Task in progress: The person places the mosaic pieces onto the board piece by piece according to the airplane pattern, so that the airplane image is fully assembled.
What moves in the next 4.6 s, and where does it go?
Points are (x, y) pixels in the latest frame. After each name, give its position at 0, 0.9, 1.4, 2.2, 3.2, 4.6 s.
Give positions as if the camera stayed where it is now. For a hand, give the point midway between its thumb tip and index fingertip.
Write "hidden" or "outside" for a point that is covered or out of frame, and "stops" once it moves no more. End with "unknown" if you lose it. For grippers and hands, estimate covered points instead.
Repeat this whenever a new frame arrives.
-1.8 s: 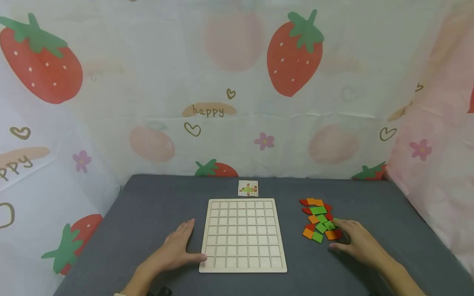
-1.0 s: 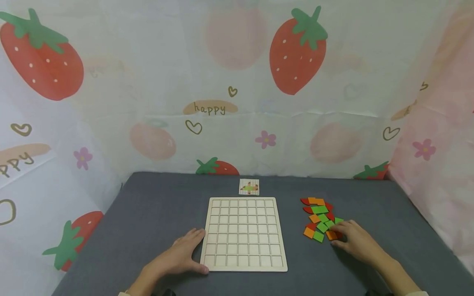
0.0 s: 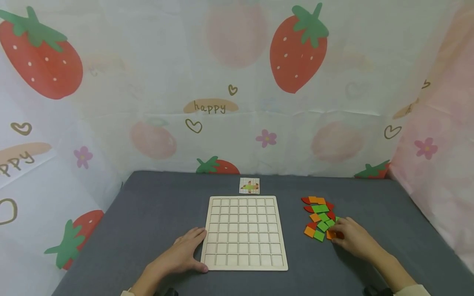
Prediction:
orange square tile: (331, 235) (321, 229) (308, 224) (288, 222) (274, 226) (273, 226)
right hand: (319, 232) (311, 226) (299, 221) (281, 219) (268, 222) (266, 223)

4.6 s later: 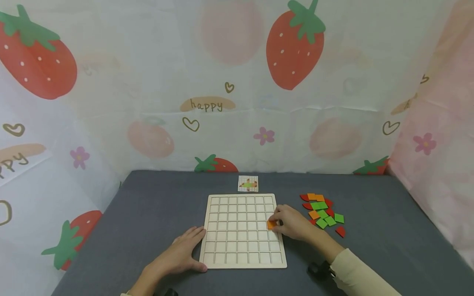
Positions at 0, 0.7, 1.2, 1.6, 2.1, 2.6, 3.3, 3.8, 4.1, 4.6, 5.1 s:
red quarter-circle tile: (341, 232) (341, 232) (341, 232) (341, 232) (341, 232) (341, 232) (339, 230) (339, 231) (339, 229) (333, 223) (321, 218)
right hand: (265, 221) (279, 215) (295, 208) (309, 211) (321, 218) (328, 224) (327, 226) (327, 227) (326, 226) (320, 220) (309, 215)

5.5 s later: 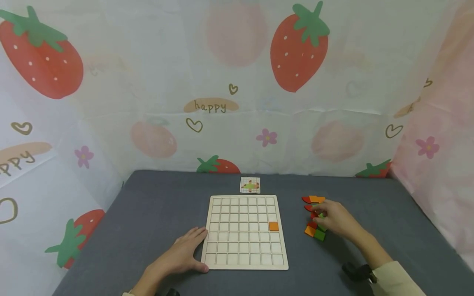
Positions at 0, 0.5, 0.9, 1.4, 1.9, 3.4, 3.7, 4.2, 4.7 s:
red quarter-circle tile: (314, 215) (301, 208) (293, 208) (285, 210) (278, 214) (271, 216) stops
right hand: (303, 212) (292, 205) (284, 205) (276, 207) (269, 211) (263, 213) (264, 213) (264, 213) (277, 209)

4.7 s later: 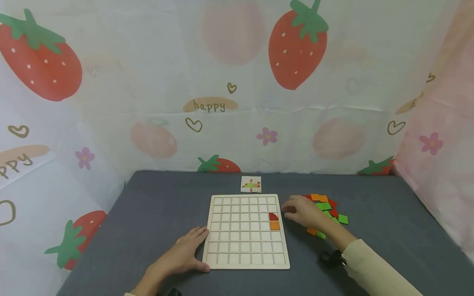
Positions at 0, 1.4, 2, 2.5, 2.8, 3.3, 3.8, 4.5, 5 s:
red quarter-circle tile: (334, 213) (334, 213) (334, 213) (334, 213) (335, 214) (335, 215) (335, 215) (329, 215) (321, 216)
right hand: (278, 208) (324, 204) (323, 211) (324, 211) (325, 212) (324, 213) (325, 211) (319, 211) (310, 213)

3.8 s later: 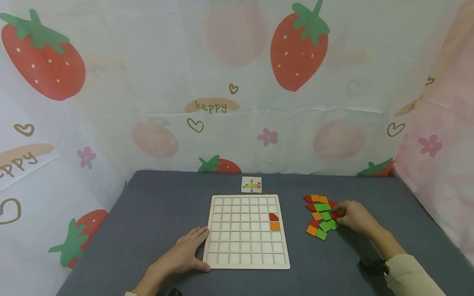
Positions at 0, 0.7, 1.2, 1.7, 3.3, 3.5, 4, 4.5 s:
red quarter-circle tile: (335, 215) (329, 215) (321, 217) (309, 219) (278, 232) stops
right hand: (324, 212) (319, 212) (310, 214) (299, 215) (271, 229) stops

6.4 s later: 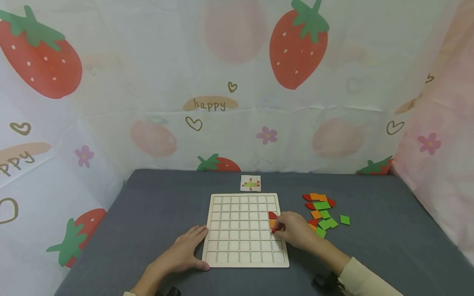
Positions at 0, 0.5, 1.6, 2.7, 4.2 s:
right hand: (270, 227) (269, 230) (269, 228) (272, 224) (302, 211)

